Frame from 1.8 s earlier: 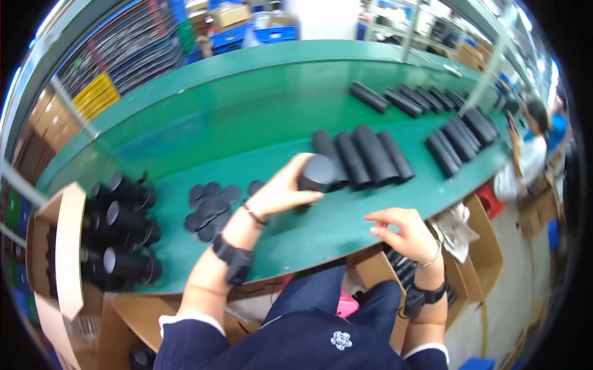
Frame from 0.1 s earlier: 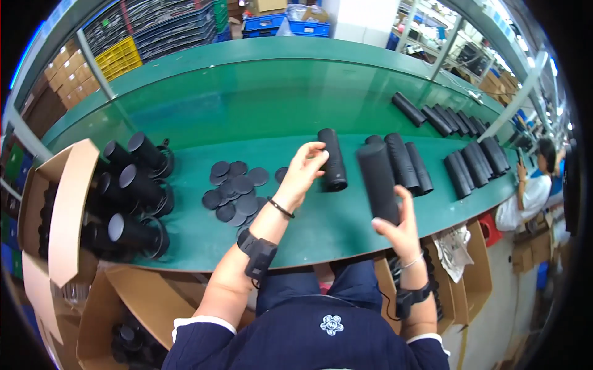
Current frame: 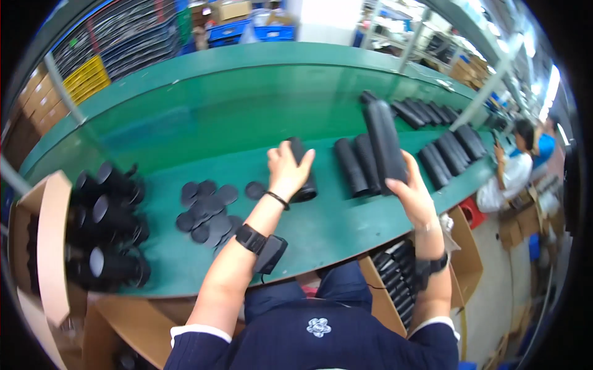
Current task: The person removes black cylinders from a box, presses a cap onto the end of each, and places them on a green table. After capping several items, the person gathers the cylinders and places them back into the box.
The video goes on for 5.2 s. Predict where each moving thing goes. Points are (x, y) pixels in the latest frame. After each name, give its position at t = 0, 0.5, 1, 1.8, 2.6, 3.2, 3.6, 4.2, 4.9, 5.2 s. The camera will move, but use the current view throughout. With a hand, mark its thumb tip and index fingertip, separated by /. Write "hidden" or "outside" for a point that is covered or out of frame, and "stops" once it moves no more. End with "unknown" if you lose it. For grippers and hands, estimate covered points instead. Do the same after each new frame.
black cylinder: (385, 146) (313, 101) (343, 110) stops
black cylinder: (300, 170) (289, 175) (300, 190) (297, 193) (299, 193) (301, 184) (312, 171) (301, 200) (305, 172) (325, 110)
black cylinder: (350, 167) (350, 167) (350, 167) (350, 167) (350, 167) (350, 167) (350, 167) (350, 167) (350, 167) (300, 169)
left hand: (310, 156)/(284, 141) (299, 179)/(285, 149) (314, 208)/(301, 170) (310, 211)/(298, 173) (309, 211)/(297, 174) (314, 201)/(304, 163) (322, 187)/(310, 152) (317, 215)/(304, 174) (269, 158)/(281, 151) (317, 166)/(285, 137)
right hand: (384, 181)/(389, 151) (310, 111)/(318, 97) (311, 168)/(301, 168) (311, 193)/(300, 172) (300, 213)/(302, 172) (305, 200)/(308, 162) (311, 183)/(313, 150) (322, 196)/(307, 174) (327, 202)/(329, 161) (336, 129)/(345, 104)

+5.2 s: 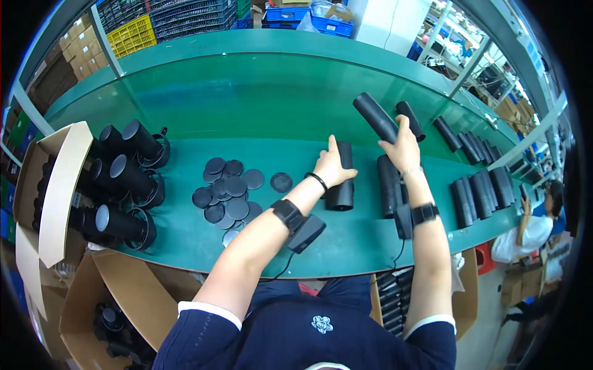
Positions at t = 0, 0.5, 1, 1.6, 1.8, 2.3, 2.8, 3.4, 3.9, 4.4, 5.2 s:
black cylinder: (377, 118) (369, 104) (411, 134) stops
black cylinder: (340, 176) (333, 191) (339, 207) (327, 194) (325, 199) (325, 205) (330, 201) (330, 214) (326, 220) (330, 207) (332, 213)
left hand: (355, 173)/(329, 135) (339, 217)/(342, 173) (357, 227)/(353, 191) (338, 210)/(331, 169) (328, 206)/(329, 174) (334, 222)/(326, 178) (336, 220)/(334, 176) (334, 226)/(342, 186) (330, 229)/(340, 189) (337, 214)/(334, 179) (337, 221)/(340, 179)
right hand: (383, 141)/(398, 117) (357, 116)/(361, 113) (360, 200)/(358, 194) (340, 204)/(340, 167) (344, 200)/(335, 170) (339, 214)/(335, 175) (329, 217)/(341, 174) (327, 226)/(345, 187) (326, 229)/(345, 189) (341, 207)/(339, 178) (332, 220)/(346, 182)

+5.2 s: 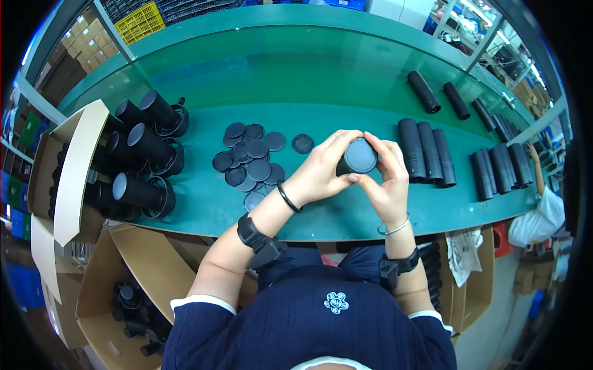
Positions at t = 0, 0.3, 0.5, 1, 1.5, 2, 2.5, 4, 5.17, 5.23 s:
black cylinder: (358, 157) (351, 149) (346, 128) (384, 78) (417, 81) stops
black cylinder: (411, 150) (411, 150) (411, 150) (391, 153) (369, 156) (373, 182) (356, 137) (399, 74) stops
black cylinder: (430, 152) (430, 152) (430, 152) (430, 152) (430, 152) (430, 152) (430, 152) (369, 154) (377, 160) (372, 164)
left hand: (360, 178)/(362, 134) (362, 167)/(363, 123) (341, 135)/(310, 99) (346, 158)/(348, 150) (363, 159)/(354, 137) (379, 205)/(381, 164) (322, 126)/(329, 116) (370, 181)/(368, 134) (379, 180)/(377, 147) (379, 192)/(375, 144)
right hand: (355, 177)/(368, 137) (354, 181)/(369, 138) (350, 162)/(369, 125) (383, 87)/(389, 78) (379, 175)/(390, 132) (392, 184)/(382, 162) (370, 170)/(380, 127) (390, 160)/(384, 142) (386, 170)/(384, 145) (383, 181)/(384, 148)

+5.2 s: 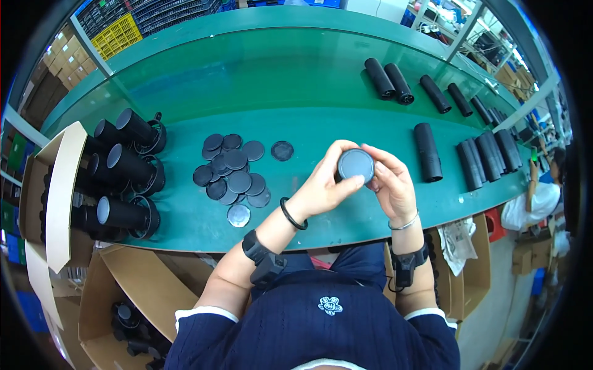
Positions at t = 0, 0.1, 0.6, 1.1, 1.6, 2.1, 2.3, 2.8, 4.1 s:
black cylinder: (354, 167) (350, 173) (349, 108) (369, 80) stops
black cylinder: (427, 152) (427, 152) (427, 152) (427, 152) (350, 165) (358, 178) (355, 186) (351, 174) (337, 71)
left hand: (360, 183)/(357, 149) (361, 196)/(354, 147) (327, 150)/(290, 111) (320, 156)/(318, 138) (359, 184)/(347, 139) (365, 197)/(363, 156) (363, 200)/(364, 164) (355, 164)/(356, 148) (303, 149)/(312, 134)
right hand: (368, 173)/(364, 146) (365, 184)/(364, 149) (350, 134)/(363, 113) (379, 102)/(388, 91) (359, 184)/(363, 147) (374, 178)/(364, 154) (372, 191)/(363, 165) (373, 159)/(363, 146) (336, 86)/(345, 70)

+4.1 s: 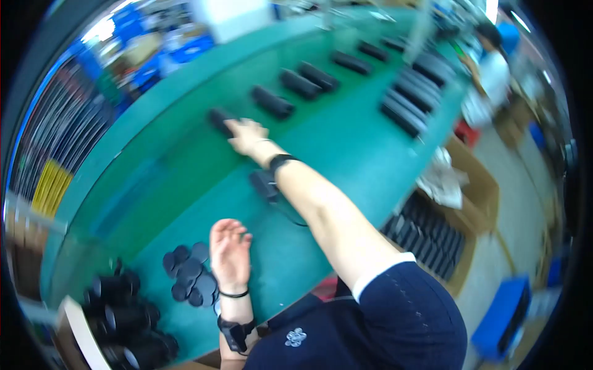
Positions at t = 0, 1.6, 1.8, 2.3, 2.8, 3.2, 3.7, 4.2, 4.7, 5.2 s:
black cylinder: (227, 125) hidden hidden hidden hidden hidden hidden (282, 97) stops
bunch of black cylinders: hidden (400, 249) (399, 246) (399, 244) (402, 243) (403, 239) (415, 239) (468, 214) (352, 170) (294, 194)
left hand: (228, 238)/(229, 218) (370, 219)/(363, 213) (373, 217)/(366, 209) (391, 222)/(382, 226) (401, 224)/(393, 224) (407, 221)/(405, 228) (422, 221)/(420, 227) (469, 196)/(469, 200) (327, 175)/(341, 170) (248, 214)/(263, 208)
right hand: (234, 140)/(233, 119) (424, 262)/(433, 263) (423, 256)/(430, 257) (420, 255)/(423, 257) (420, 246)/(418, 246) (423, 244)/(416, 241) (429, 252)/(427, 248) (496, 216)/(479, 203) (392, 146)/(361, 126) (329, 146)/(304, 142)

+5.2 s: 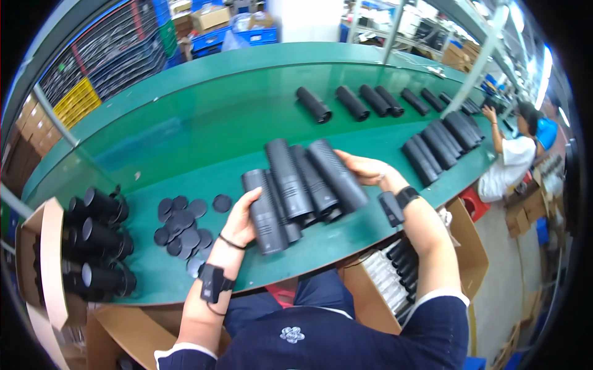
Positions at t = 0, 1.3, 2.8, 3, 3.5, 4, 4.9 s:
black cylinder: hidden (259, 258) (243, 227) (315, 125) (294, 118) hidden hidden
black cylinder: hidden (270, 193) (270, 193) (270, 193) (267, 188) (246, 223) (227, 231)
black cylinder: (419, 162) (419, 162) (419, 162) (419, 162) (419, 162) (410, 159) (394, 155)
left hand: (257, 188)/(271, 189) (270, 271)/(263, 235) (187, 205)/(211, 191) (261, 163)/(245, 159) (265, 186)/(242, 146) (255, 239)/(244, 203) (213, 227)/(216, 202)
right hand: (347, 159)/(326, 150) (269, 247)/(258, 238) (257, 258)/(258, 211) (319, 160)/(335, 116) (290, 123)/(294, 105) (258, 160)/(257, 161) (381, 156)/(387, 134)

